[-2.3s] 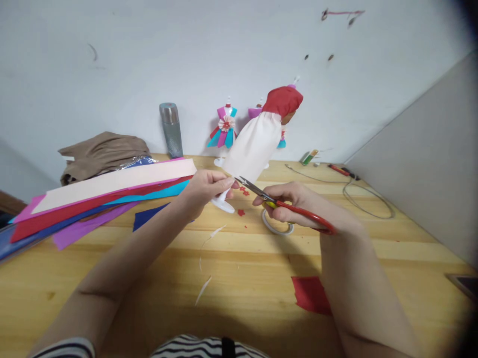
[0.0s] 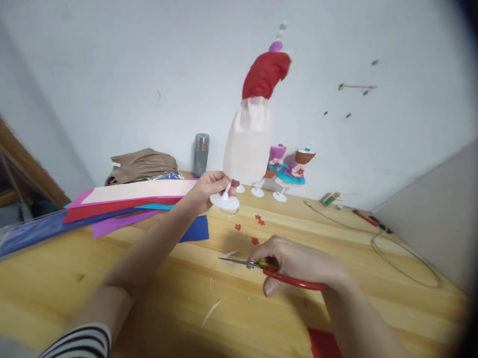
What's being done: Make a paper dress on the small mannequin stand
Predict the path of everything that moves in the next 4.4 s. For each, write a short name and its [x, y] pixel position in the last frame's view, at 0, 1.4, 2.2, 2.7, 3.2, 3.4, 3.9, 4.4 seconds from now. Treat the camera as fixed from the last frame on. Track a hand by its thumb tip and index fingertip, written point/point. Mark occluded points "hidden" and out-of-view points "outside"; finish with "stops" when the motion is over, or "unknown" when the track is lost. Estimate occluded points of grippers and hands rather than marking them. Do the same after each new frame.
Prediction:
small mannequin with red and cream paper dress: [252, 124] [237, 207] [240, 204] stops
scissors with red and yellow handles: [267, 268] [274, 310] [292, 304] [307, 306] [340, 310] [350, 308] [376, 311] [373, 349]
thin cream paper scrap: [211, 312] [211, 312] [211, 312] [227, 301] [241, 290] [282, 295] [282, 300] [283, 306]
thin cream paper scrap: [229, 255] [229, 255] [229, 255] [260, 265] [263, 264] [276, 277] [317, 317] hidden
left hand: [233, 180]/[229, 190] [231, 236]/[229, 234] [204, 295]/[212, 252] [252, 299]/[261, 279] [247, 324]/[241, 269] [287, 321]/[278, 271] [297, 326]/[300, 290] [288, 250]/[282, 241]
right hand: [254, 295]/[263, 279] [261, 292]/[259, 281] [269, 277]/[272, 270] [281, 271]/[284, 266] [299, 266]/[302, 264] [305, 261]/[309, 258] [317, 259]/[320, 256] [310, 285]/[296, 279]

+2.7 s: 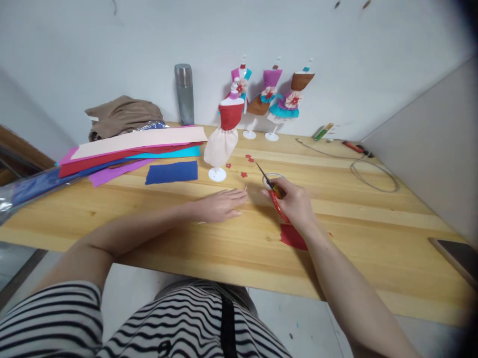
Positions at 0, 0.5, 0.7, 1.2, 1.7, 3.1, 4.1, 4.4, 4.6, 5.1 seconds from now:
scissors with red and yellow handles: [273, 191] [291, 185] [299, 184] [309, 181] [294, 196] [269, 199] [272, 174] stops
thin cream paper scrap: [218, 216] [231, 209] [263, 206] [262, 208] stops
thin cream paper scrap: [245, 188] [248, 187] [258, 194] [287, 214] hidden hidden [278, 209] stops
left hand: [238, 212]/[247, 199] [235, 228]/[231, 197] [265, 222]/[261, 193] [272, 223]/[279, 203] [268, 167]/[264, 163] [269, 138]/[261, 147] [274, 123]/[244, 146] [272, 128]/[256, 149] [268, 147]/[258, 154] [275, 158]/[268, 169]
right hand: [262, 188]/[266, 187] [277, 181]/[281, 181] [284, 177]/[288, 176] [294, 173]/[298, 173] [282, 186]/[273, 189] [256, 206]/[256, 193] [267, 165]/[276, 169] [273, 163]/[274, 163] [274, 153]/[272, 149] [262, 165]/[263, 159]

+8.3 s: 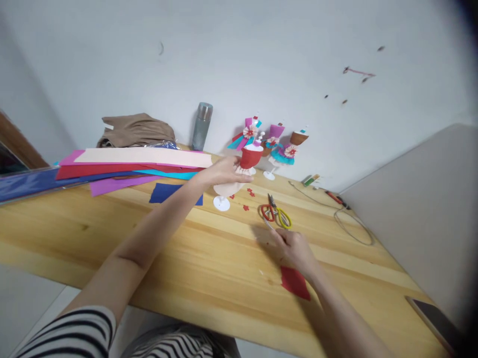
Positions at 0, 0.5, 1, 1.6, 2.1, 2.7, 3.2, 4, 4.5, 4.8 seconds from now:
small mannequin with red and cream paper dress: [239, 172] [232, 172] [230, 177] [230, 178] [230, 171] [225, 160] [225, 161] [232, 162] stops
thin cream paper scrap: [261, 229] [243, 227] [242, 221] [241, 212] [243, 220] [247, 228] [255, 227] hidden hidden hidden
left hand: [254, 180]/[250, 171] [249, 154]/[242, 159] [243, 152]/[238, 158] [245, 157]/[237, 165] [244, 150]/[239, 157] [233, 140]/[232, 144] [232, 139]/[232, 142] [245, 139]/[241, 145] stops
right hand: [267, 230]/[276, 247] [253, 218]/[252, 213] [244, 200]/[244, 188] [246, 207]/[244, 206] [240, 201]/[233, 203] [242, 218]/[238, 217] [245, 210]/[242, 215] [236, 212]/[234, 212] [235, 218]/[245, 227] [227, 227]/[245, 243]

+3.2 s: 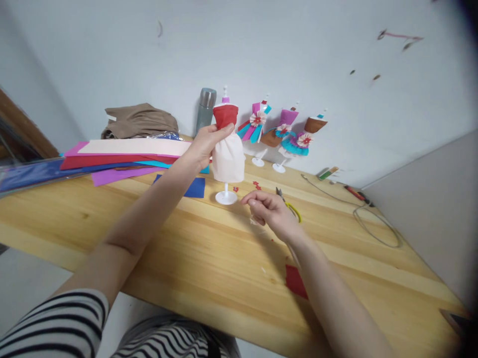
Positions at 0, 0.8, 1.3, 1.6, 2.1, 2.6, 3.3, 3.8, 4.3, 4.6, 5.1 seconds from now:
small mannequin with red and cream paper dress: [227, 150] [234, 152] [232, 156] [232, 155] [234, 158] [241, 166] [238, 167] [239, 172] [240, 174] [246, 178] [253, 184]
left hand: [233, 125]/[233, 128] [246, 123]/[243, 130] [247, 127]/[242, 135] [245, 126]/[241, 133] [249, 127]/[244, 133] [260, 138]/[251, 147] [261, 145]/[250, 149] [267, 153]/[255, 155] [264, 157]/[257, 158] [268, 166]/[265, 164] [278, 178]/[270, 173]
right hand: [245, 202]/[242, 208] [235, 205]/[234, 205] [233, 210]/[244, 221] [222, 220]/[243, 238] [228, 205]/[231, 205] [238, 193]/[243, 195] [241, 189]/[240, 199] [231, 197]/[237, 203] [278, 176]/[277, 193] [300, 128]/[280, 137] [292, 133]/[286, 141]

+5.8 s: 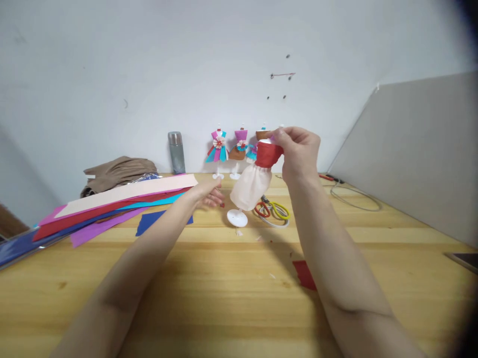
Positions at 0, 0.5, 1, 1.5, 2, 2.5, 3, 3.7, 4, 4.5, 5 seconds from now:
small mannequin with red and cream paper dress: [255, 179] [257, 179] [257, 178] [265, 175] [266, 169] [258, 173] [260, 175] [259, 174] [262, 171] [268, 169] [269, 177]
left hand: [227, 176]/[223, 189] [234, 191]/[234, 187] [234, 191]/[232, 192] [235, 200]/[238, 194] [248, 202]/[248, 202] [256, 203]/[254, 203] [258, 205]/[254, 210] [252, 201]/[249, 210] [243, 192]/[242, 201] [236, 185]/[238, 194] [250, 218]/[246, 220]
right hand: [273, 128]/[272, 139] [277, 128]/[276, 140] [277, 132]/[275, 140] [293, 124]/[287, 136] [309, 120]/[300, 133] [293, 126]/[284, 136] [293, 124]/[287, 139] [292, 124]/[284, 138] [298, 123]/[290, 136] [309, 121]/[301, 131] [294, 132]/[298, 138]

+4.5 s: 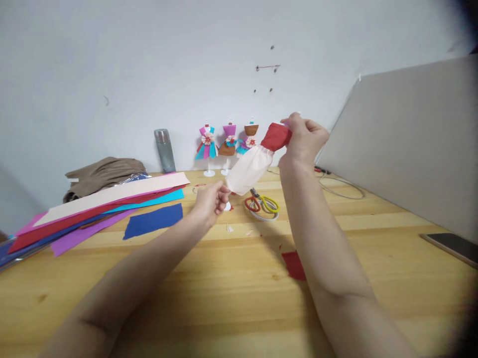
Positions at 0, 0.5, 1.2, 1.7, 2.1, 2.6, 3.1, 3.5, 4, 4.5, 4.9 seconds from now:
small mannequin with red and cream paper dress: [254, 164] [255, 172] [225, 145] [195, 119] [189, 128] [198, 133] [208, 128] [211, 127] [212, 131] [192, 150] [173, 170]
left hand: [223, 182]/[226, 191] [237, 215]/[233, 217] [215, 176]/[216, 189] [184, 163]/[183, 185] [202, 170]/[209, 181] [202, 181]/[209, 193] [213, 172]/[215, 184] [220, 167]/[218, 181] [212, 161]/[215, 180] [175, 137]/[198, 152] [173, 146]/[174, 152]
right hand: [292, 114]/[284, 124] [279, 126]/[282, 131] [284, 108]/[271, 117] [213, 171]/[211, 165] [217, 153]/[224, 139] [220, 164]/[222, 173] [213, 162]/[216, 168] [210, 161]/[206, 156] [208, 161]/[209, 165] [193, 176]/[196, 185] [179, 195]/[184, 204]

